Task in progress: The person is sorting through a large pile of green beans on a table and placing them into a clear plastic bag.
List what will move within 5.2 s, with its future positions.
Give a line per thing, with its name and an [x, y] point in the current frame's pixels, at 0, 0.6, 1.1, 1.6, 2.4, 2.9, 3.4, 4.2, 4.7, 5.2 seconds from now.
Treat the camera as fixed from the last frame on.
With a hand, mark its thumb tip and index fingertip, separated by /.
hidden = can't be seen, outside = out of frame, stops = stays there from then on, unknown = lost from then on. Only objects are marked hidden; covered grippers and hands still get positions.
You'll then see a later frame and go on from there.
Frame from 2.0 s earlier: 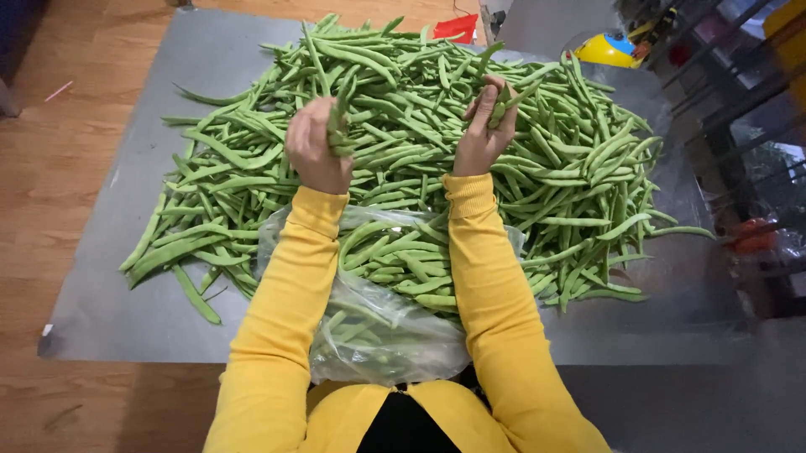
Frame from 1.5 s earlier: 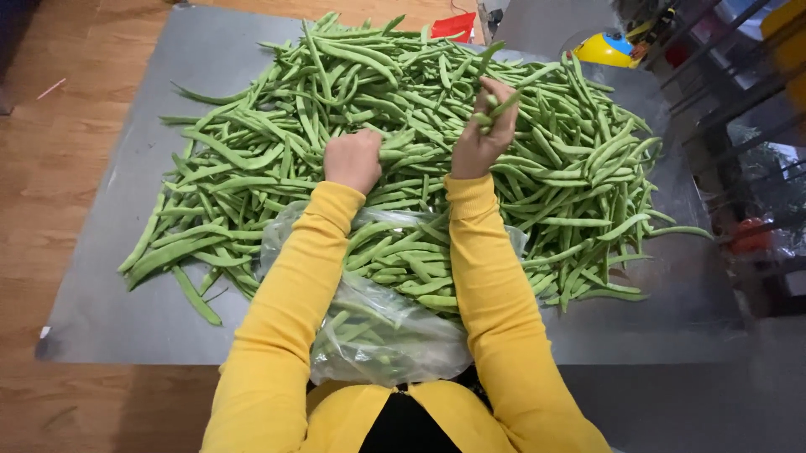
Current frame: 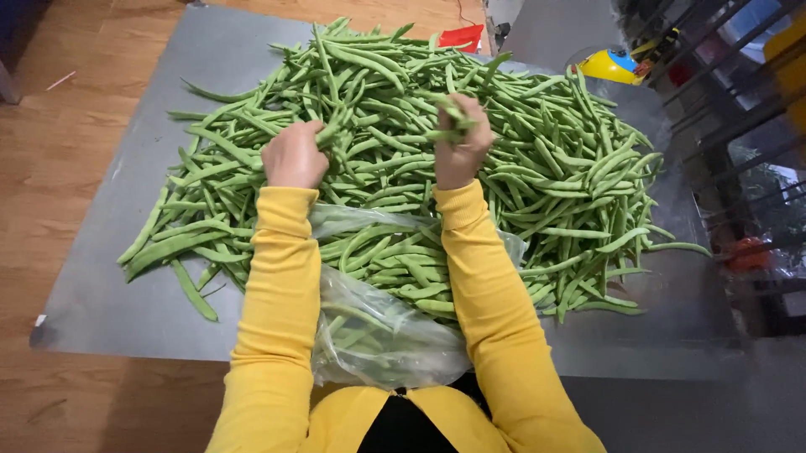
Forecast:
bunch of green beans: [330, 130] [275, 116] [354, 152] [357, 151] [387, 144] [388, 137] [342, 110] [280, 118] [261, 119] [336, 131]
bunch of green beans: [453, 120] [391, 144] [412, 124] [472, 122] [478, 117] [439, 127] [419, 156] [498, 109] [381, 145] [460, 117]
left hand: [315, 155]/[325, 143] [312, 103]/[303, 104] [337, 175]/[348, 164] [346, 174]/[352, 172] [382, 149]/[383, 148] [370, 152]/[375, 136] [354, 127]/[340, 115] [261, 98]/[280, 103] [253, 104]/[259, 88] [320, 140]/[335, 128]
right hand: [441, 102]/[442, 97] [398, 168]/[395, 161] [418, 138]/[415, 130] [490, 97]/[484, 101] [474, 96]/[470, 113] [422, 140]/[430, 137] [422, 171]/[427, 162] [476, 98]/[471, 109] [391, 150]/[386, 143] [433, 112]/[437, 106]

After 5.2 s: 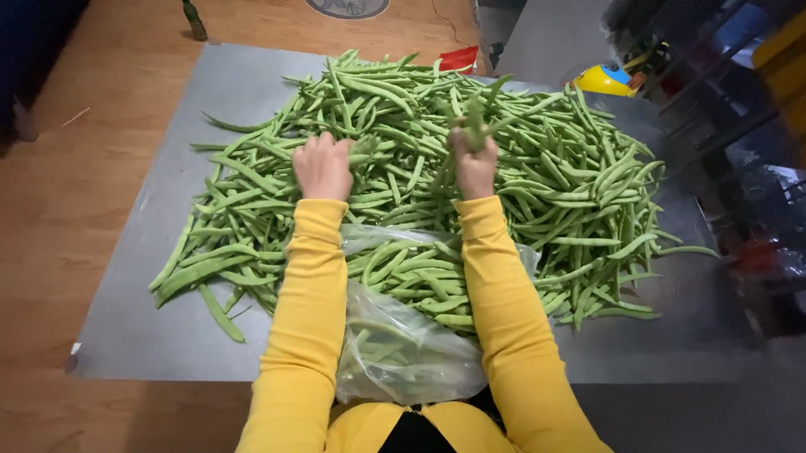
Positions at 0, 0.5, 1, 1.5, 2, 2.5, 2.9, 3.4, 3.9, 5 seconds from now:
bunch of green beans: [353, 152] [351, 154] [310, 159] [300, 143] [389, 136] [377, 137] [347, 137] [353, 146] [374, 142] [385, 131]
bunch of green beans: [474, 133] [510, 153] [464, 149] [445, 166] [474, 141] [522, 153] [515, 156] [436, 150] [437, 144] [519, 154]
left hand: [338, 161]/[352, 149] [336, 162]/[341, 154] [307, 141]/[309, 126] [304, 129]/[289, 117] [369, 129]/[372, 130] [359, 135]/[362, 129] [363, 139]/[350, 128] [348, 127]/[348, 133] [371, 132]/[364, 127] [380, 131]/[376, 124]
right hand: [447, 130]/[451, 124] [536, 122]/[525, 119] [450, 163]/[459, 155] [454, 186]/[452, 171] [456, 147]/[467, 143] [538, 127]/[528, 134] [518, 125]/[510, 119] [439, 157]/[445, 149] [435, 161]/[440, 140] [536, 124]/[529, 116]

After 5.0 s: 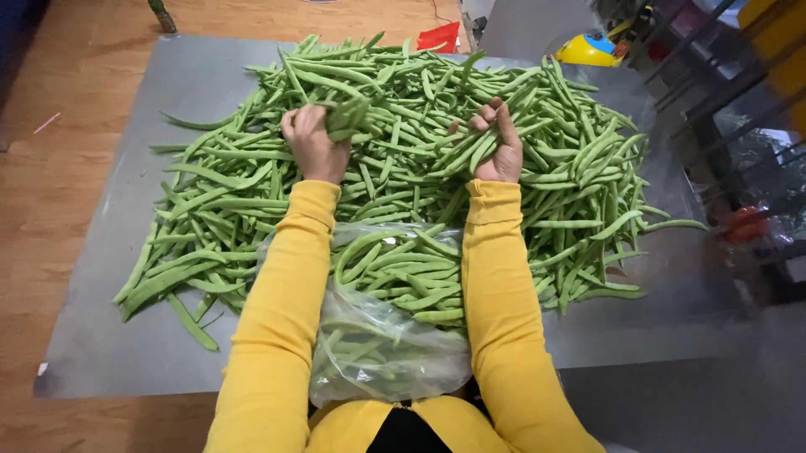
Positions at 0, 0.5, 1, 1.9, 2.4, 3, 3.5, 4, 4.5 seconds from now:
bunch of green beans: [346, 122] [275, 132] [318, 130] [379, 149] [390, 146] [293, 134] [303, 118] [365, 166] [352, 136]
bunch of green beans: [486, 138] [485, 143] [461, 152] [473, 152] [489, 146] [413, 154] [436, 137] [465, 134] [473, 144]
left hand: [342, 122]/[335, 115] [276, 108]/[272, 108] [358, 139]/[350, 137] [375, 144]/[376, 139] [386, 153]/[386, 140] [300, 115]/[305, 110] [324, 114]/[329, 117] [346, 169]/[346, 161] [339, 167]/[331, 141]
right hand: [501, 105]/[493, 96] [515, 106]/[502, 106] [442, 137]/[437, 140] [456, 135]/[445, 140] [495, 115]/[489, 112] [395, 134]/[402, 134] [426, 118]/[420, 122] [474, 111]/[458, 90] [480, 113]/[473, 105]

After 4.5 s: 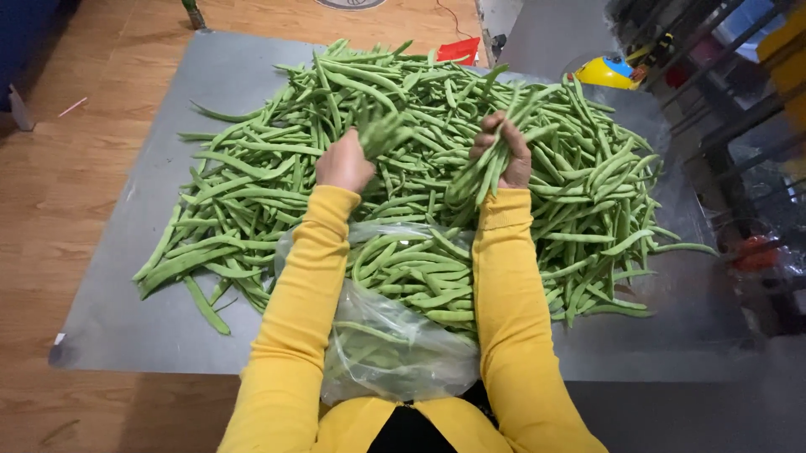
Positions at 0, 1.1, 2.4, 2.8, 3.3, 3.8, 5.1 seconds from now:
clear plastic bag: [404, 313] [404, 313] [404, 313] [404, 313] [404, 313] [404, 313] [422, 299]
bunch of green beans: [378, 138] [332, 142] [358, 280] [387, 291] hidden hidden hidden
bunch of green beans: [495, 154] [447, 161] [433, 277] [435, 278] hidden hidden hidden
left hand: [363, 167]/[357, 142] [358, 146]/[368, 130] [337, 319]/[331, 257] [344, 307]/[377, 240] [408, 353]/[411, 241] [460, 333]/[465, 258] [450, 295]/[467, 266]
right hand: [505, 123]/[498, 116] [431, 182]/[433, 166] [451, 282]/[442, 263] [445, 274]/[433, 252] [436, 278]/[431, 255] [465, 294]/[440, 255] [570, 207]/[570, 201]

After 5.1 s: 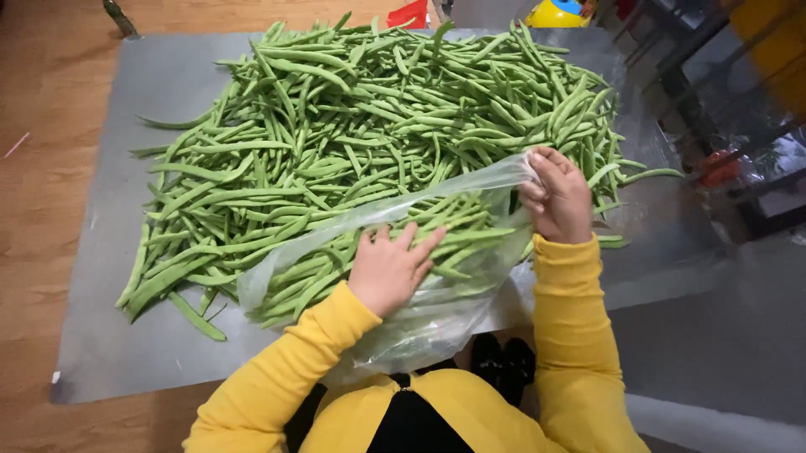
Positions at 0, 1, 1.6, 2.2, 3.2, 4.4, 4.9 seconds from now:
clear plastic bag: [405, 271] [399, 280] [402, 274] [401, 278] [379, 291] [377, 279] [377, 279]
left hand: [432, 262]/[443, 231] [404, 287]/[408, 244] [307, 335]/[299, 337] [315, 321]/[298, 309] [316, 371]/[306, 339] [206, 260]/[218, 255] [236, 196]/[242, 199]
right hand: [532, 155]/[531, 149] [407, 282]/[397, 228] [334, 326]/[293, 306] [313, 303]/[302, 277] [344, 329]/[332, 328] [441, 405]/[417, 400] [385, 132]/[378, 131]

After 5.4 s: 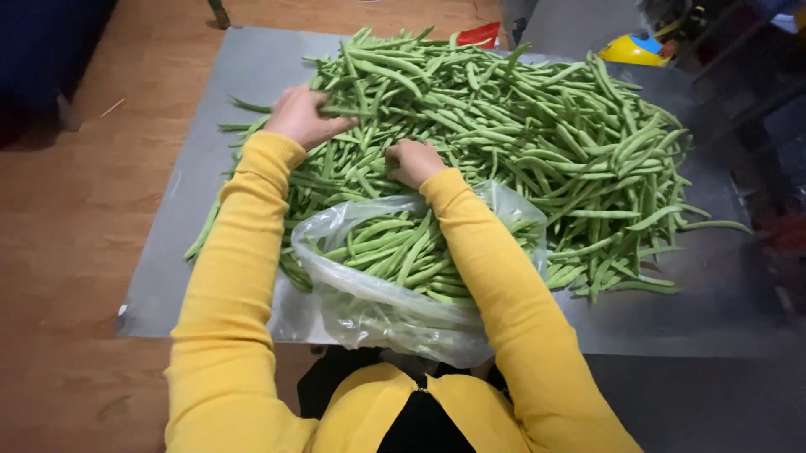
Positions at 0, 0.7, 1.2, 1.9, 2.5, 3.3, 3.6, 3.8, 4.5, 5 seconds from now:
handful of green beans: [338, 111] [320, 118] [389, 79] [372, 57] [396, 74] [324, 65] [410, 86] [404, 78] [409, 85] [438, 109]
few green beans: hidden [449, 104] [528, 98] [440, 102] [481, 121] [445, 117] [438, 115] [459, 105] [473, 111] [500, 104]
left hand: [348, 128]/[332, 126] [314, 136]/[314, 128] [370, 86]/[379, 81] [366, 60]/[367, 44] [380, 76]/[385, 56] [354, 63]/[321, 63] [387, 110]/[385, 98] [397, 101]/[389, 92] [402, 109]/[396, 87] [418, 126]/[413, 120]
right hand: [391, 176]/[386, 162] [439, 102]/[440, 98] [492, 102]/[492, 95] [413, 117]/[422, 104] [510, 89]/[491, 97] [440, 85]/[433, 76] [429, 84]/[420, 82] [458, 84]/[449, 77] [467, 81]/[478, 93] [525, 70]/[502, 93]

